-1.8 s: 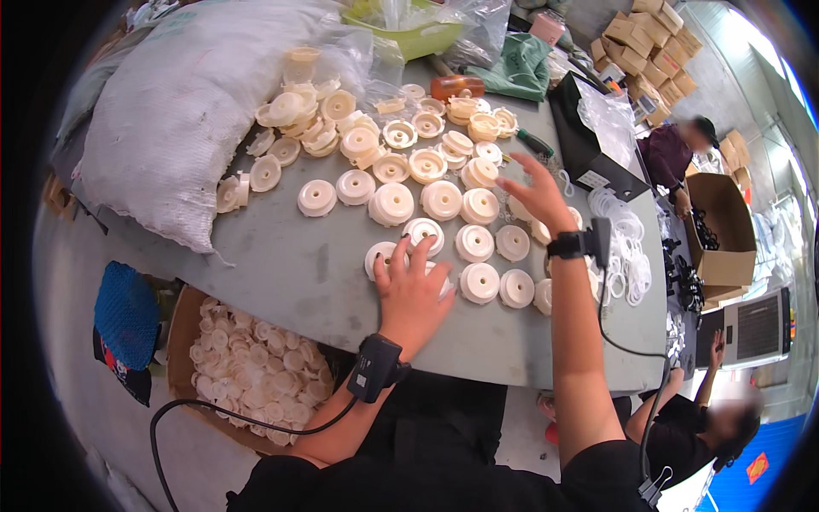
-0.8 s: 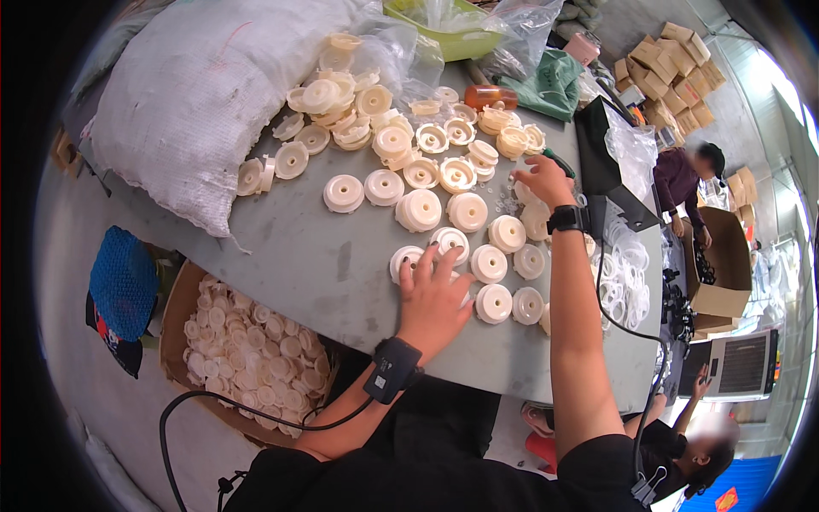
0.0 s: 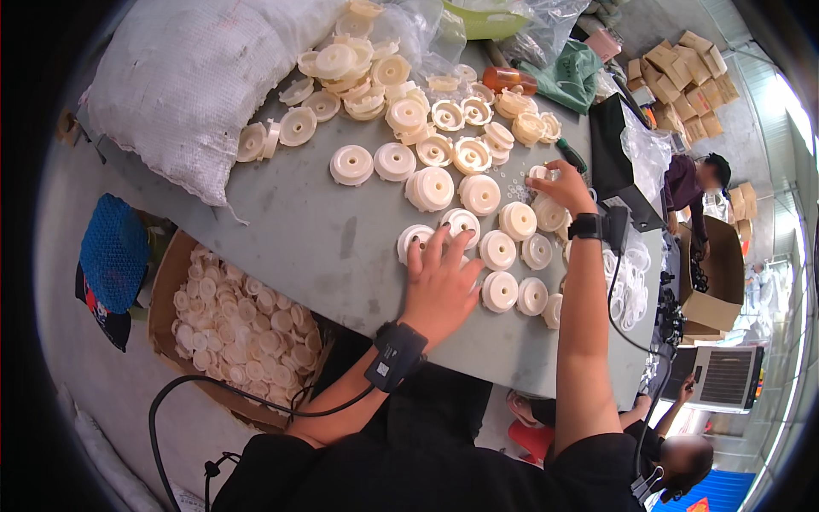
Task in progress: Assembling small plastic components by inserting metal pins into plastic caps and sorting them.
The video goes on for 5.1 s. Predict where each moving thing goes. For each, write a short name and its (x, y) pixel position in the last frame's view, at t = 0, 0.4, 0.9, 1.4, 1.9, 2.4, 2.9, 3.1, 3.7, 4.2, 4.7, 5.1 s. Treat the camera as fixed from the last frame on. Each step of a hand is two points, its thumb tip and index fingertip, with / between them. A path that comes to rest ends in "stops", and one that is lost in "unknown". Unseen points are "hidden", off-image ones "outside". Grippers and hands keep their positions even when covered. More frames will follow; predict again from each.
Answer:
cream round plastic cap: (541, 175) (513, 180) (512, 178) (512, 178) (512, 178) (512, 178) hidden hidden hidden hidden hidden hidden
cream round plastic cap: (529, 128) (529, 128) (529, 128) (529, 128) (529, 128) (532, 159) (534, 161) (534, 161) hidden hidden hidden hidden
cream round plastic cap: (513, 104) (513, 104) (513, 104) (513, 104) (513, 104) (513, 104) (504, 125) (507, 133) hidden hidden hidden hidden
left hand: (475, 290)/(480, 268) (474, 289)/(479, 267) (475, 291)/(483, 267) (473, 289)/(479, 269) (475, 289)/(482, 267) (473, 290)/(479, 268) (476, 292)/(482, 269) (477, 292)/(482, 267) (476, 289)/(478, 270) (479, 281)/(478, 243) (550, 343)/(571, 314) (505, 329)/(522, 309)
right hand: (533, 177)/(548, 172) (536, 172)/(542, 171) (532, 150)/(540, 160) (521, 119)/(514, 126) (551, 127)/(544, 124) (552, 154)/(548, 153) (513, 106)/(520, 121) (505, 96)/(507, 105) (480, 123)/(488, 121) (580, 187)/(568, 172) (574, 290)/(566, 287) (597, 344)/(584, 345)

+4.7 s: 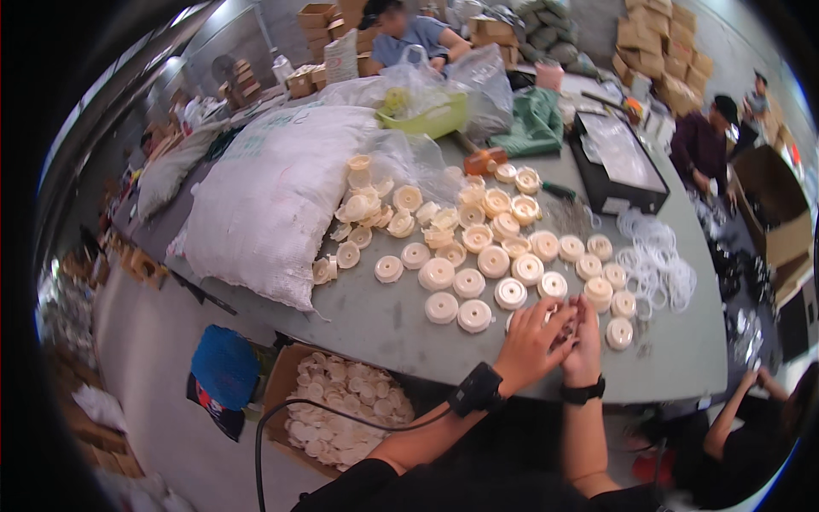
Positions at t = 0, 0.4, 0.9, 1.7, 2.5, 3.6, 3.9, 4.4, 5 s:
left hand: (568, 344)/(572, 312) (544, 352)/(551, 329) (539, 350)/(548, 328) (538, 353)/(544, 338) (578, 341)/(586, 317) (611, 342)/(612, 337) (607, 329)/(614, 326) (610, 332)/(617, 326) (612, 354)/(614, 344)
right hand: (588, 294)/(577, 294) (643, 335)/(630, 341) (585, 344)/(590, 341) (604, 342)/(606, 340) (600, 356)/(601, 352) (627, 347)/(629, 340) (639, 349)/(640, 341) (635, 350)/(633, 339) (629, 355)/(624, 350)

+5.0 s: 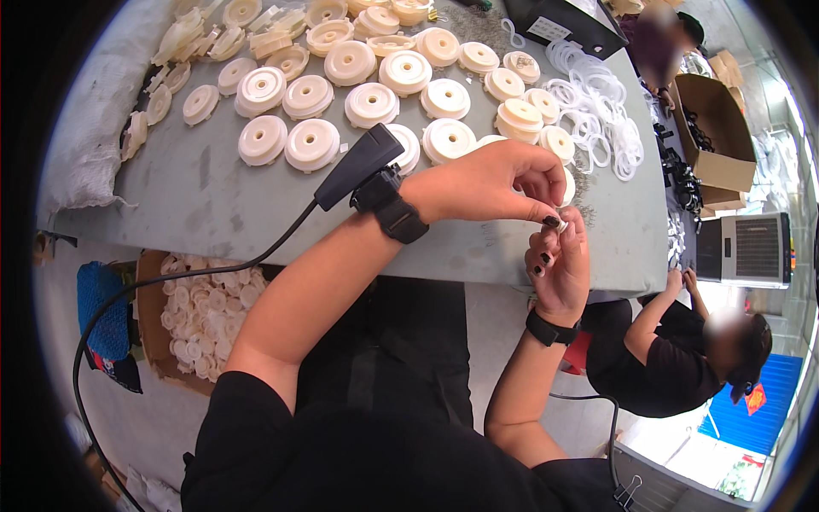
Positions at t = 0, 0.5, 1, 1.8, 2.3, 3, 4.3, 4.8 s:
cream round plastic cap: (491, 143) (506, 163) (523, 121) (541, 152) (543, 159) (462, 52) (224, 264) (255, 329)
small white pin with spring: (561, 225) (567, 211) (554, 212) (544, 165) hidden hidden hidden hidden
left hand: (554, 218)/(555, 202) (504, 185)/(509, 142) (509, 95)/(523, 109) (551, 172)/(549, 156) (548, 166)/(552, 152) (467, 56)/(482, 44) (212, 266)/(213, 194) (237, 328)/(240, 286)
right hand: (576, 224)/(566, 215) (576, 224)/(577, 213) (563, 226)/(561, 211) (551, 173)/(551, 165) (557, 171)/(562, 179) (547, 192)/(547, 192) (355, 195)/(371, 156) (318, 309)/(320, 286)

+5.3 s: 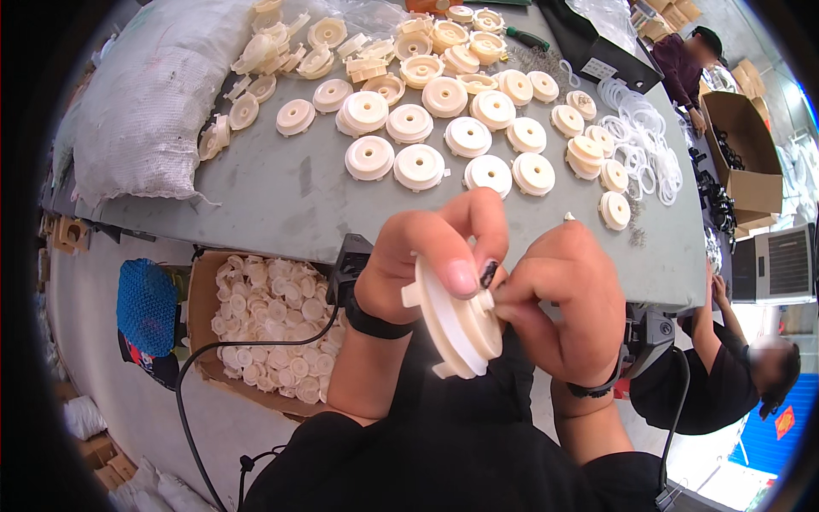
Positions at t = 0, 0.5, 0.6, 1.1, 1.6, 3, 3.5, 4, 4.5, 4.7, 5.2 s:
cream round plastic cap: (456, 316) (341, 316) (305, 326) hidden hidden hidden hidden hidden hidden hidden hidden
cream round plastic cap: (532, 173) (532, 173) (532, 173) (532, 173) (532, 173) (515, 204) (519, 209) (516, 210) (516, 207) (517, 208) (523, 208)
small white pin with spring: (568, 216) (568, 216) (568, 216) (568, 216) (568, 216) hidden (525, 219) (536, 222) (547, 225) (524, 220) (522, 218)
left hand: (439, 314)/(449, 286) (344, 318)/(355, 291) (306, 323)/(304, 305) (282, 295)/(281, 295) (512, 214)/(516, 169) (516, 207)/(523, 177) (519, 225)/(532, 187) (517, 219)/(528, 185) (513, 216)/(523, 184) (516, 219)/(526, 187) (525, 231)/(533, 196)
right hand: (487, 296)/(510, 288) (568, 245)/(563, 236) (564, 236)/(557, 227) (554, 227)/(560, 212) (570, 214)/(580, 194) (537, 240)/(540, 239) (525, 227)/(528, 211) (563, 226)/(556, 201) (558, 219)/(553, 214) (534, 226)/(539, 220) (529, 229)/(524, 219)

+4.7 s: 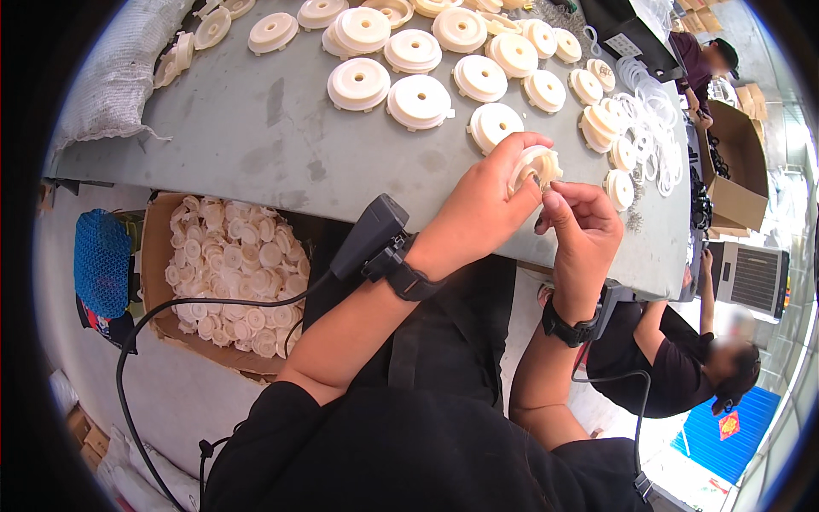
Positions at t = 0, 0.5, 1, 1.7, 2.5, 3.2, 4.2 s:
cream round plastic cap: (536, 172) (544, 174) (531, 168) (533, 168) (524, 198) (495, 174) (473, 320)
left hand: (530, 183)/(546, 149) (539, 198)/(552, 161) (552, 194)/(542, 141) (535, 188)/(544, 154) (525, 206)/(532, 181) (489, 172)/(499, 146) (466, 314)/(479, 270)
right hand: (550, 196)/(555, 189) (542, 197)/(537, 184) (557, 194)/(551, 180) (537, 178)/(546, 169) (529, 215)/(540, 190) (548, 66)/(552, 66) (502, 284)/(528, 270)

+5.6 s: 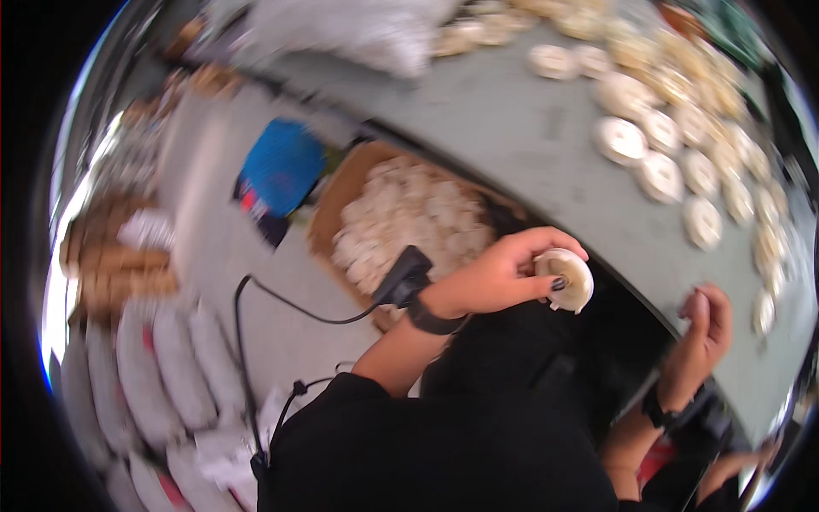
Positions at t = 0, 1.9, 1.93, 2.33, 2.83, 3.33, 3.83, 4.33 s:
left hand: (564, 283)/(581, 259) (528, 142)/(511, 107) (529, 143)/(511, 109) (530, 155)/(515, 125) (527, 158)/(514, 124) outside outside unknown
right hand: (699, 299)/(696, 292) outside outside outside unknown

